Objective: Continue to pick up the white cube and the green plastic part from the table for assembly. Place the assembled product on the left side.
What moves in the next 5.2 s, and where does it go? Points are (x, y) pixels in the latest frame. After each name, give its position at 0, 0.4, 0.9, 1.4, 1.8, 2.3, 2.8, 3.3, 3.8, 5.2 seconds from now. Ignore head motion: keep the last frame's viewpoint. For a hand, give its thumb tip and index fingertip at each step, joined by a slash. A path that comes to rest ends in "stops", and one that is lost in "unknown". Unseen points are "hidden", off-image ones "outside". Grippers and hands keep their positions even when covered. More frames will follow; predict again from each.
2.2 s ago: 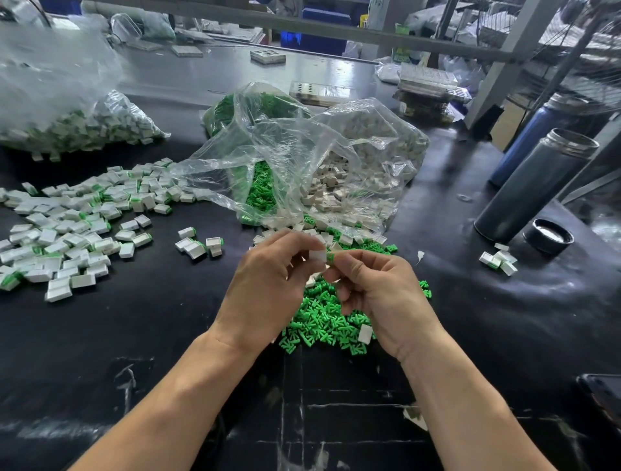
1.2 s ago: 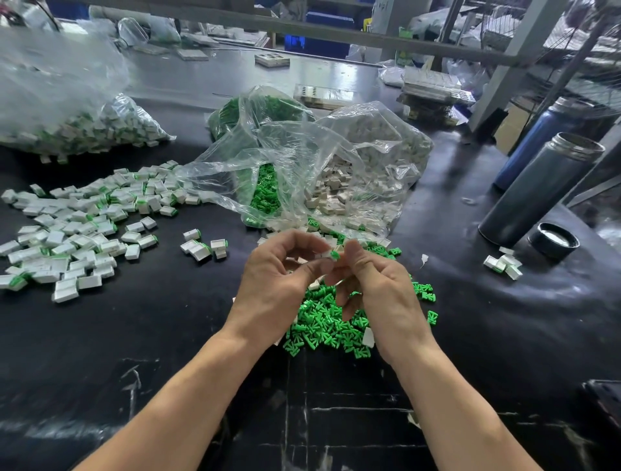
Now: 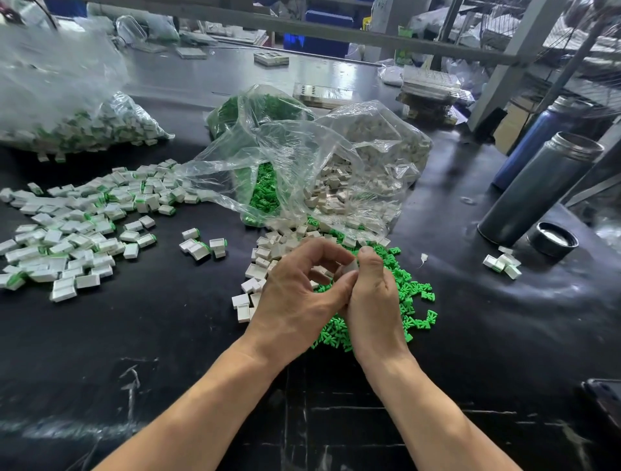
white cube with green insert: (347, 270) (346, 271) (340, 257) (327, 263) (264, 252) (208, 242) stops
white plastic cube: hidden hidden hidden hidden hidden hidden hidden (267, 257) (326, 260) (321, 263)
green plastic part: hidden hidden hidden hidden hidden hidden hidden hidden (342, 250) (333, 259)
left hand: (358, 275)/(354, 264) (355, 276)/(352, 267) (345, 266)/(338, 253) (336, 269)/(329, 258) (256, 250)/(249, 243) (206, 244)/(204, 234) (270, 266)/(254, 270) (279, 254)/(268, 254) (329, 268)/(330, 254) (328, 273)/(330, 259)
right hand: (363, 244)/(325, 271) (361, 248)/(326, 268) (369, 234)/(330, 280) (338, 251)/(334, 263) (346, 248)/(342, 269) (353, 251)/(353, 270) (336, 285)/(344, 287) (343, 279)/(344, 283) (347, 253)/(343, 247) (333, 266)/(337, 260)

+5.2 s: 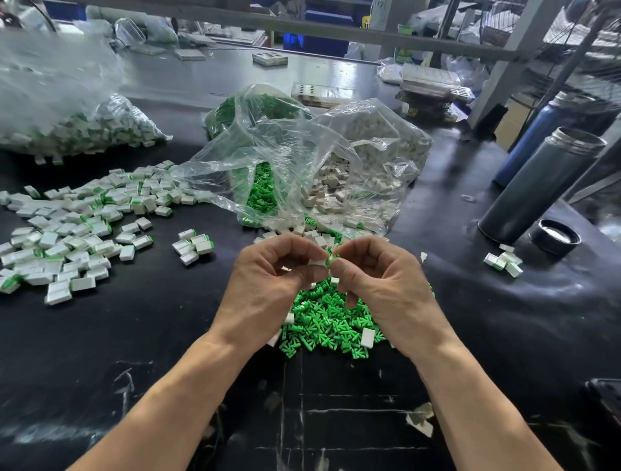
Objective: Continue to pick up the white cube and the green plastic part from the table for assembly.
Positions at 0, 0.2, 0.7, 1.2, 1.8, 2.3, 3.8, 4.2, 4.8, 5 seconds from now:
white plastic cube: (317, 263) (317, 261) (316, 263) (317, 261) (317, 258) (317, 265) (337, 267) (345, 269) stops
green plastic part: (330, 258) (327, 256) (325, 259) (324, 260) (326, 259) (324, 267) (347, 265) (350, 267) (341, 260) (338, 257)
left hand: (325, 273)/(326, 259) (321, 270)/(321, 256) (318, 273)/(319, 259) (320, 269)/(318, 260) (321, 266)/(319, 256) (320, 276)/(323, 261) (350, 273)/(344, 268) (351, 275)/(350, 271) stops
right hand: (330, 266)/(333, 259) (325, 264)/(331, 262) (326, 266)/(326, 267) (325, 262)/(326, 262) (327, 263)/(329, 264) (327, 270)/(327, 271) (353, 234)/(315, 274) (356, 245)/(319, 274) (358, 244)/(320, 286) (359, 246)/(319, 282)

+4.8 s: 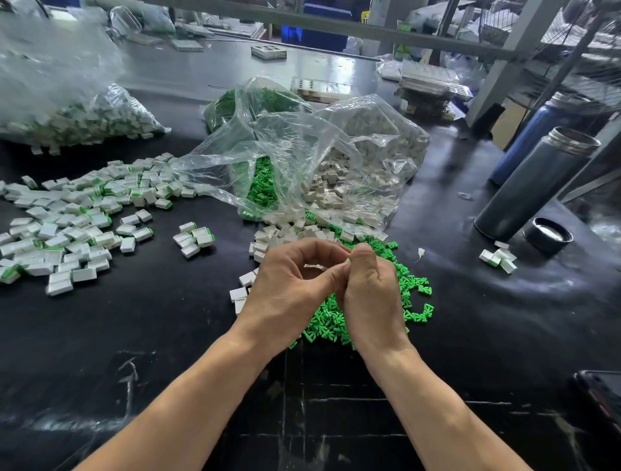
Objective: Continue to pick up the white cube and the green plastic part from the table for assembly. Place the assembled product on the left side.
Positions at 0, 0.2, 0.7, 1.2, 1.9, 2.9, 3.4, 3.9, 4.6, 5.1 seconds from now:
white plastic cube: (345, 261) (345, 261) (326, 247) (313, 250) hidden hidden (210, 248) stops
green plastic part: (342, 253) (339, 251) (332, 245) (325, 248) hidden hidden hidden hidden hidden hidden
white plastic cube: hidden hidden hidden hidden hidden (247, 245) (276, 235) (308, 251) (326, 259) (326, 260)
left hand: (352, 269)/(350, 264) (352, 267)/(351, 264) (333, 254)/(330, 248) (321, 259)/(320, 245) (221, 241)/(207, 232) (256, 248)/(245, 235) (285, 241)/(274, 223) (314, 252)/(312, 239) (328, 267)/(333, 249) (326, 263)/(330, 249)
right hand: (359, 239)/(322, 279) (360, 240)/(321, 275) (341, 235)/(334, 253) (340, 240)/(336, 257) (336, 250)/(335, 260) (348, 263)/(349, 267) (337, 284)/(339, 288) (339, 258)/(334, 249) (338, 252)/(336, 248) (335, 251)/(336, 252)

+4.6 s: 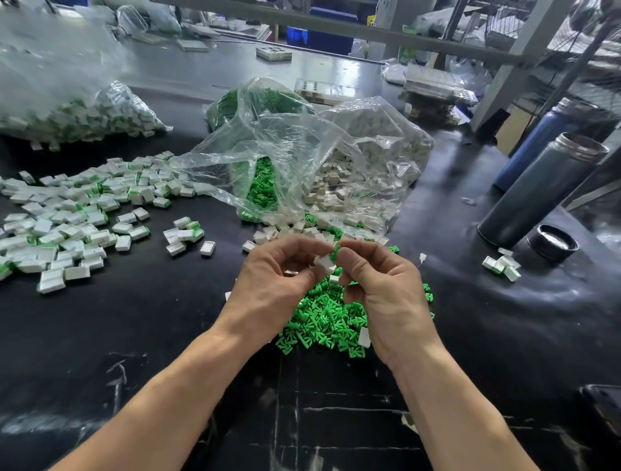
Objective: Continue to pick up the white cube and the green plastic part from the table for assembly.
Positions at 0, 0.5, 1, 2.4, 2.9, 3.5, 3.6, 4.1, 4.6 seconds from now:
white plastic cube: (324, 262) (325, 262) (316, 264) (320, 258) (338, 267) (336, 263) (338, 263) (340, 260) (323, 251)
green plastic part: (336, 253) (332, 255) (323, 263) (332, 256) (347, 264) (345, 260) (346, 260) (338, 254) (331, 248)
left hand: (326, 271)/(332, 252) (325, 267)/(329, 252) (313, 269)/(324, 256) (328, 262)/(327, 255) (342, 272)/(346, 268) (342, 267)/(342, 262) (345, 268)/(344, 262) (343, 265)/(346, 262) (330, 254)/(328, 248)
right hand: (337, 255)/(336, 251) (334, 254)/(335, 255) (324, 269)/(325, 271) (363, 226)/(321, 273) (354, 239)/(316, 272) (350, 238)/(311, 255) (352, 240)/(313, 265) (356, 240)/(311, 246) (358, 228)/(335, 258)

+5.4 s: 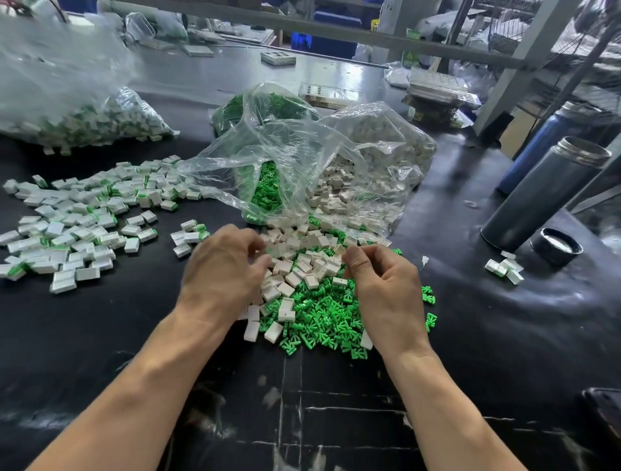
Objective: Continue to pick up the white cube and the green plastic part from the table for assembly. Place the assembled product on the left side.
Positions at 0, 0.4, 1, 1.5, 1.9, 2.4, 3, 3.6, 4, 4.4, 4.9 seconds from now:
white plastic cube: (240, 246) (211, 243) hidden hidden hidden (209, 247) stops
green plastic part: (250, 245) (219, 243) hidden hidden hidden hidden hidden hidden hidden hidden hidden
white plastic cube: hidden hidden (255, 282) (256, 282) (275, 271) (302, 255) (318, 268) (324, 263) (320, 263) (322, 266) (321, 256)
left hand: (274, 252)/(268, 246) (217, 244)/(214, 237) (254, 281)/(251, 276) (261, 280)/(257, 279) (260, 259)/(255, 257) (313, 269)/(309, 248) (334, 285)/(323, 261) (325, 268)/(325, 257) (324, 271)/(321, 260) (319, 279)/(325, 268) (318, 266)/(323, 255)
right hand: (352, 244)/(345, 265) (354, 247)/(350, 269) (346, 286)/(351, 287) (341, 289)/(347, 289) (347, 271)/(353, 278) (345, 276)/(350, 284) (338, 250)/(336, 262) (336, 254)/(335, 262) (325, 265)/(328, 265) (329, 272)/(328, 273) (334, 256)/(328, 260)

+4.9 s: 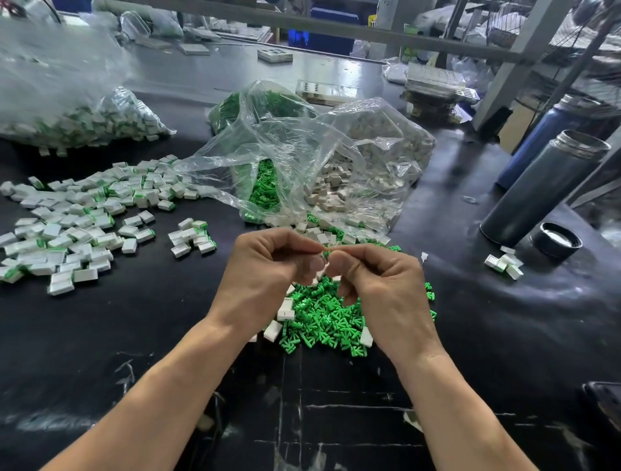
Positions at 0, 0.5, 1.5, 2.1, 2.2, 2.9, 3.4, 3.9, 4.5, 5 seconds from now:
white plastic cube: (319, 254) (342, 271) (351, 268) (346, 266) (345, 266) (319, 250) (317, 255) (211, 244) hidden hidden
green plastic part: (326, 254) (336, 258) (359, 266) (343, 257) (341, 256) (325, 247) (328, 252) (219, 243) hidden hidden
left hand: (316, 265)/(321, 253) (350, 274)/(348, 266) (358, 276)/(352, 268) (352, 271)/(348, 266) (352, 270)/(350, 267) (327, 255)/(320, 247) (326, 263)/(324, 250) (216, 245)/(212, 237) (278, 269)/(261, 271) (278, 259)/(275, 261)
right hand: (332, 254)/(326, 258) (349, 236)/(306, 262) (359, 242)/(322, 263) (357, 248)/(314, 254) (357, 249)/(315, 254) (329, 248)/(328, 249) (335, 249)/(334, 258) (359, 264)/(358, 267) (332, 283)/(342, 284) (336, 271)/(344, 272)

